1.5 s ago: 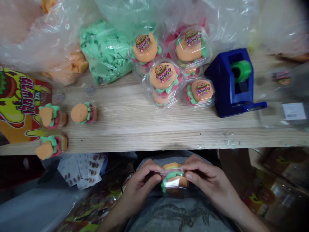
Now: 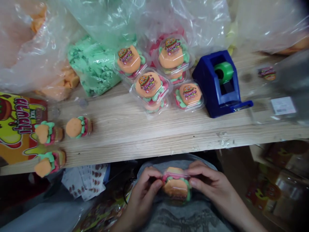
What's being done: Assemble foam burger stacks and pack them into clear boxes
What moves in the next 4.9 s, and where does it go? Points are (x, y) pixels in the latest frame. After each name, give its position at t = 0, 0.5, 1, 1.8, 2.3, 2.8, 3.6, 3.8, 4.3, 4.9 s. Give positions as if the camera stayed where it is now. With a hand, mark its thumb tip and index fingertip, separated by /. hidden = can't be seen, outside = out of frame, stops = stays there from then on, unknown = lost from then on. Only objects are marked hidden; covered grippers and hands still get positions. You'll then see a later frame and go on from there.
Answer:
foam burger in clear clamshell box: (177, 184) (181, 188) (179, 187) (186, 196) (183, 179) (137, 135) (136, 132) (138, 131) (134, 131) (149, 128)
left hand: (158, 179)/(162, 179) (173, 180)/(175, 180) (166, 177)/(169, 181) (180, 191)/(178, 194) (169, 171)/(173, 160) (112, 130)/(123, 120) (123, 138)/(108, 120) (133, 136)/(125, 125) (134, 135)/(123, 127) (139, 132)/(130, 121)
right hand: (188, 179)/(184, 176) (184, 181)/(178, 178) (186, 183)/(181, 183) (184, 189)/(182, 197) (194, 159)/(188, 159) unknown

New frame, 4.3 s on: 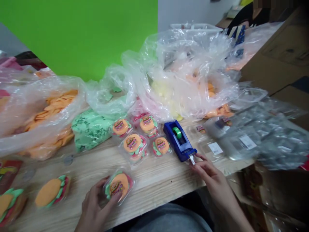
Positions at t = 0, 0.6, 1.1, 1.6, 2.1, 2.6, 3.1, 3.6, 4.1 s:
foam burger in clear clamshell box: (118, 186) (133, 178) (133, 185) (135, 196) (97, 156) stops
foam burger in clear clamshell box: (52, 191) (52, 191) (52, 191) (52, 191) (45, 197) outside (148, 196) (147, 199) (148, 199)
left hand: (119, 190)/(108, 182) (125, 183)/(119, 174) (123, 189)/(120, 177) (124, 199)/(131, 188) (83, 161)/(61, 158) outside/(50, 211) (156, 218)/(129, 189) (142, 220)/(123, 187) (131, 214)/(130, 190)
right hand: (195, 160)/(193, 166) (164, 219)/outside (151, 203)/(156, 215) (150, 197)/(153, 202) (145, 195)/(145, 191) (138, 206)/(135, 188) (152, 211)/(149, 180) (140, 225)/(134, 192) (140, 225)/(133, 193)

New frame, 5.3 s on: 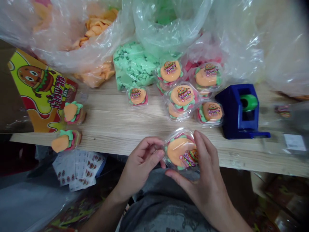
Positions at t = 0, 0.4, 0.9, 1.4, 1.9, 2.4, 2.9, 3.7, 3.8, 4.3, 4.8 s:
foam burger in clear clamshell box: (182, 151) (192, 156) (194, 158) (194, 158) hidden (207, 163) (207, 179) (184, 189) (184, 186) (185, 187) (185, 180)
left hand: (162, 152)/(164, 144) (172, 162)/(173, 137) (179, 160)/(175, 142) (168, 158)/(174, 140) (186, 168)/(188, 142) (172, 163)/(175, 140) (175, 167)/(185, 165) (181, 165)/(182, 171) (178, 161)/(180, 166) (176, 168)/(178, 178) (169, 165)/(177, 169)
right hand: (172, 165)/(196, 133) (179, 180)/(208, 132) (178, 180)/(209, 134) (179, 175)/(208, 132) (193, 196)/(226, 132) (214, 181)/(219, 137) (211, 180)/(205, 164) (188, 183)/(186, 178) (190, 183)/(188, 179) (193, 185)/(188, 179) (202, 183)/(198, 178)

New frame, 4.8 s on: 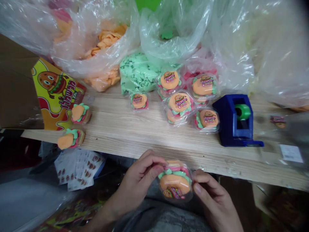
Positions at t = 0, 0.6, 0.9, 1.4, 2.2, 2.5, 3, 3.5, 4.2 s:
foam burger in clear clamshell box: (175, 180) (179, 195) (181, 201) (185, 199) (214, 191) (203, 182) (195, 142) (190, 140) (184, 138)
left hand: (163, 167)/(170, 171) (174, 183)/(172, 187) (176, 186)/(175, 191) (180, 182)/(177, 186) (186, 173)/(189, 177) (174, 150)/(178, 155) (152, 123)/(155, 117) unknown
right hand: (194, 187)/(191, 181) (180, 190)/(176, 190) (179, 191)/(178, 194) (184, 186)/(181, 189) (227, 183)/(226, 185) (217, 170)/(209, 164) (194, 150)/(199, 130) (256, 134)/(244, 137) (280, 163)/(261, 174)

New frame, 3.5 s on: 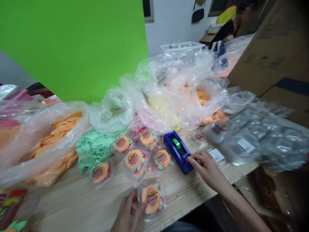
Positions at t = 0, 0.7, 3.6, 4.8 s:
foam burger in clear clamshell box: (143, 199) (139, 199) (75, 186) (75, 186)
foam burger in clear clamshell box: (14, 227) (14, 227) outside outside
right hand: (190, 158)/(188, 163) (202, 178)/(204, 192) unknown

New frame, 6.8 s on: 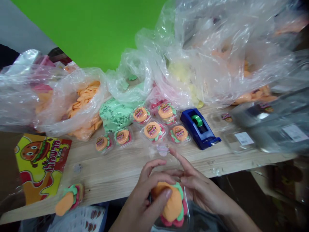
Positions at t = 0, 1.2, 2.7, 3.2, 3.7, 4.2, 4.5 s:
foam burger in clear clamshell box: (171, 202) (167, 183) (158, 163) (157, 164) (158, 165) (160, 183) (165, 200)
left hand: (168, 192)/(176, 186) (169, 231)/(139, 166) (171, 204)/(145, 172) (170, 204)/(146, 179) (140, 168)/(131, 152) (139, 175)/(144, 170) (154, 186)/(160, 188)
right hand: (180, 181)/(170, 151) (180, 167)/(177, 154) (171, 170)/(166, 150) (177, 166)/(174, 139) (178, 169)/(174, 146) (182, 191)/(174, 176) (177, 202)/(175, 191)

